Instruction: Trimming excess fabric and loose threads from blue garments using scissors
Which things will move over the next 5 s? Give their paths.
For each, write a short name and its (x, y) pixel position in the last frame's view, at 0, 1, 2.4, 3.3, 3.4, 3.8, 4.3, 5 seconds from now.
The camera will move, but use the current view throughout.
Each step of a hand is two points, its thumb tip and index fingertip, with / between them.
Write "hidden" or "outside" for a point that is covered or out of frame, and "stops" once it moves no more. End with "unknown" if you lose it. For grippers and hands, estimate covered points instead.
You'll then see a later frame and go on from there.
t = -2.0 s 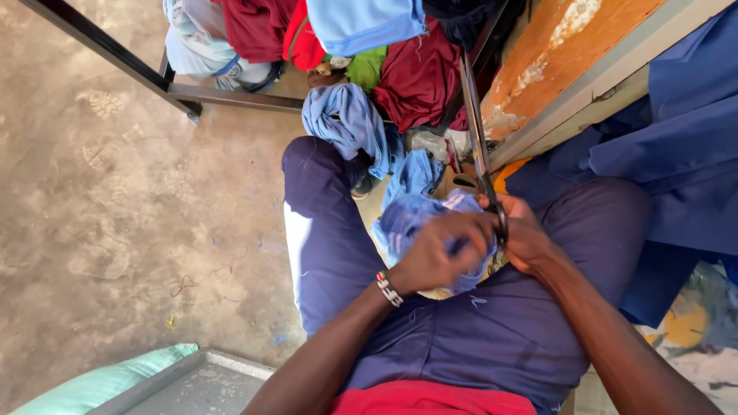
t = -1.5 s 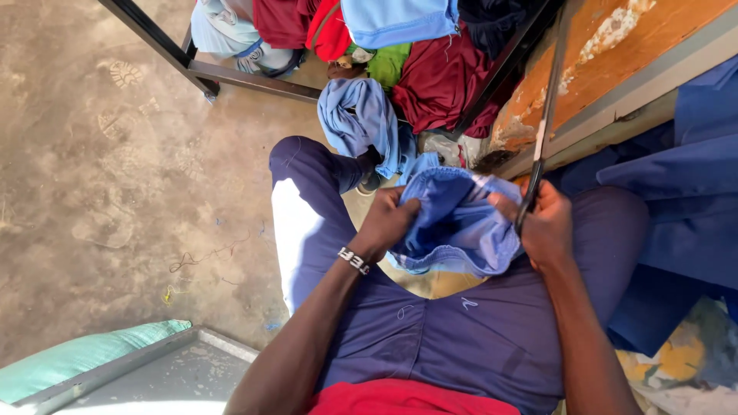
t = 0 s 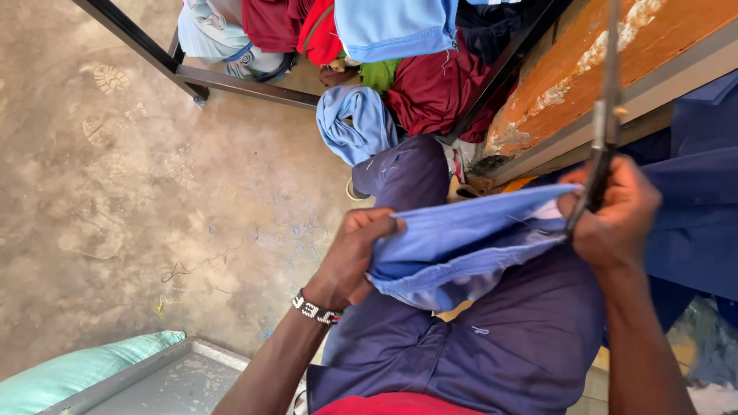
large black-handled scissors: (605, 121) (459, 115) (480, 104) (513, 177) (515, 176) (514, 178) (512, 170) (511, 156)
light blue track pants: (461, 251) (436, 244) (420, 214) (420, 216) (421, 216) (420, 219) (420, 218) (413, 221)
left hand: (406, 227)/(387, 240) (432, 179)/(457, 166) (375, 145)/(396, 119) (412, 166)/(420, 160) (396, 178)/(410, 176) (396, 177)/(405, 163) (394, 178)/(405, 162) (378, 173)/(386, 160)
right hand: (569, 196)/(577, 179) (442, 147)/(465, 149) (468, 143)/(488, 148) (534, 228)/(573, 216) (543, 228)/(578, 219) (556, 232)/(591, 212) (567, 221)/(603, 195) (554, 218)/(602, 193)

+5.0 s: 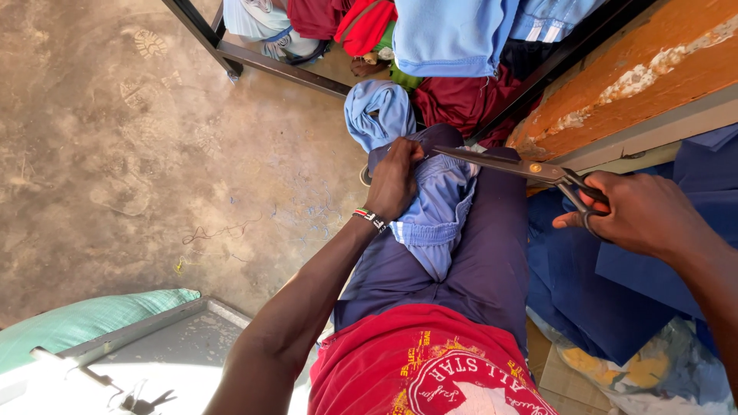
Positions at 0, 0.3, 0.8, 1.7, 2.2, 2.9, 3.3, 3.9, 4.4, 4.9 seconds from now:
large black-handled scissors: (528, 168) (509, 180) (515, 176) (509, 180) (507, 180) (488, 191) (482, 192) (527, 189) (519, 188) (518, 163)
left hand: (408, 168)/(418, 158) (406, 170)/(419, 158) (367, 155)/(373, 144) (394, 170)/(395, 181) (400, 187)/(405, 186) (397, 174)/(399, 175) (367, 161)/(368, 160) (429, 164)/(426, 165) (409, 160)/(414, 165) (368, 159)/(356, 144)
right hand: (557, 227)/(602, 210) (538, 231)/(580, 212) (547, 227)/(586, 211) (541, 230)/(581, 216) (539, 231)/(578, 217) (525, 243)/(567, 222) (519, 237)/(554, 223) (557, 242)/(601, 237) (550, 241)/(594, 231) (543, 210)/(578, 206)

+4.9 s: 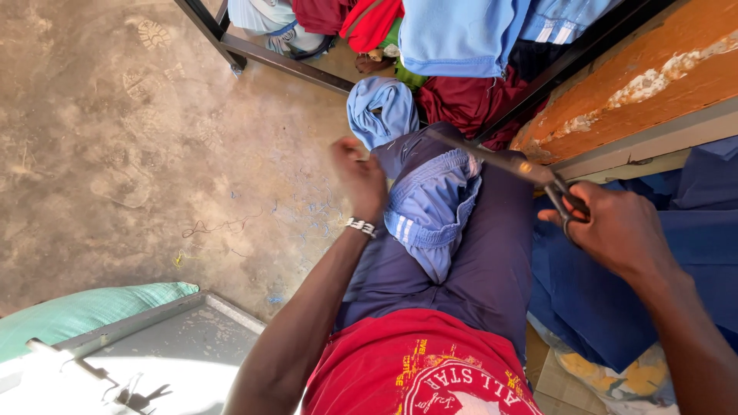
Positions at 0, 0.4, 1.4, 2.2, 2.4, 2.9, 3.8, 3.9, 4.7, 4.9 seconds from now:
large black-handled scissors: (521, 168) (452, 124) (634, 157) (462, 177) (478, 182) (481, 186) (487, 199) (491, 199) (496, 206) (486, 201)
light blue track pants: (434, 212) (435, 209) (504, 165) (416, 143) (411, 135) (419, 145) stops
left hand: (370, 159)/(358, 143) (404, 198)/(391, 193) (402, 46)/(410, 32) (355, 170)/(352, 143) (411, 187)/(414, 170) (405, 165)/(406, 166) (387, 161)/(390, 165) (340, 178)/(338, 155) (400, 179)/(399, 182) (398, 178)/(397, 177)
right hand: (546, 217)/(581, 214) (466, 168)/(489, 163) (636, 226)/(650, 235) (466, 219)/(491, 219) (491, 223)/(510, 221) (488, 229)/(512, 227) (522, 249)/(551, 236) (524, 250)/(549, 229) (528, 257)/(566, 250) (523, 251)/(550, 228)

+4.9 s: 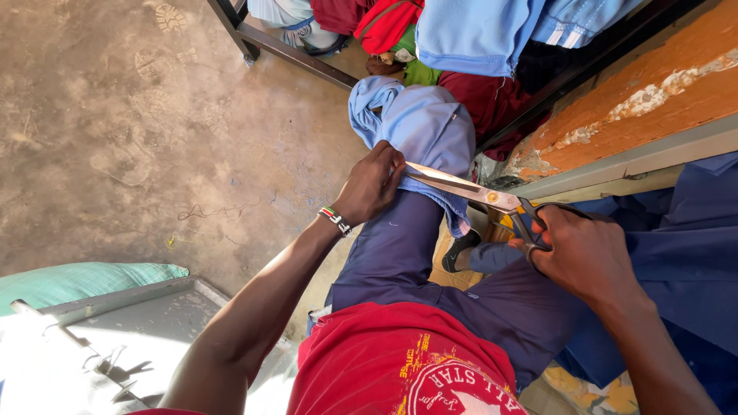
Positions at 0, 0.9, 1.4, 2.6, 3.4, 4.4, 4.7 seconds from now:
large black-handled scissors: (485, 196) (476, 197) (463, 195) (505, 200) (492, 206) (513, 211) (502, 216)
left hand: (402, 166)/(401, 165) (403, 168)/(400, 166) (403, 170)/(400, 169) (418, 168)/(429, 170) (392, 176)/(407, 159) (417, 168)/(418, 174) (408, 164)/(409, 169)
right hand: (518, 246)/(546, 226) (528, 249)/(543, 232) (514, 238)/(522, 222) (516, 253)/(550, 251) (518, 257)/(545, 249) (525, 262)/(561, 264) (518, 268)/(550, 260)

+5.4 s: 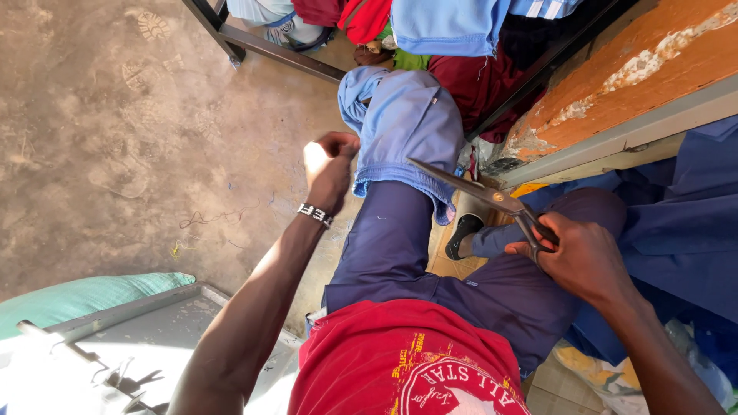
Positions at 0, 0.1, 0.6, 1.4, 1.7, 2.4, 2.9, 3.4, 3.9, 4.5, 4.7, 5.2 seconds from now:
large black-handled scissors: (490, 196) (503, 192) (489, 188) (484, 189) (491, 192) (484, 191) (496, 191) (481, 201) (475, 199) (496, 193) stops
left hand: (358, 146)/(358, 145) (330, 164)/(313, 127) (357, 167)/(367, 154) (405, 169)/(400, 173) (401, 166)/(397, 169) (394, 167)/(397, 170) (391, 156)/(392, 160) (394, 156)/(397, 160) (382, 155)/(382, 156) (401, 167)/(407, 169) (391, 175)/(404, 164) (401, 167)/(403, 169)
right hand: (510, 250)/(546, 244) (515, 249)/(554, 247) (497, 246)/(537, 240) (496, 245)/(535, 240) (506, 246)/(539, 239) (513, 225)/(550, 223) (506, 254)/(549, 243) (500, 261)/(539, 239) (508, 250)/(543, 234) (502, 251)/(541, 247) stops

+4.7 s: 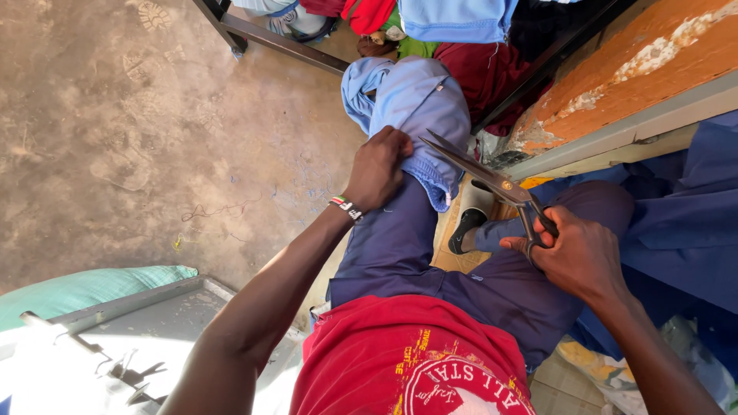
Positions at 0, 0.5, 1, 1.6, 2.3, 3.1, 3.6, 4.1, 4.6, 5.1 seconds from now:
large black-handled scissors: (500, 183) (500, 183) (500, 193) (477, 185) (515, 178) (508, 184) (504, 187) (502, 192) (496, 192) (526, 178)
left hand: (393, 164)/(407, 152) (404, 156)/(406, 157) (384, 167)/(399, 157) (399, 155)/(402, 152) (400, 156)/(403, 148) (397, 160)/(428, 152) (426, 151)/(420, 154) (396, 171)/(409, 152) (399, 165)/(411, 154) (352, 151)/(361, 124)
right hand: (506, 242)/(546, 240) (505, 241)/(544, 238) (514, 249)/(558, 239) (511, 226)/(543, 224) (517, 236)/(561, 235) (511, 241)/(551, 237) (507, 243)/(548, 240) (515, 249)/(557, 244) (516, 245)/(550, 232) (525, 234)/(573, 238)

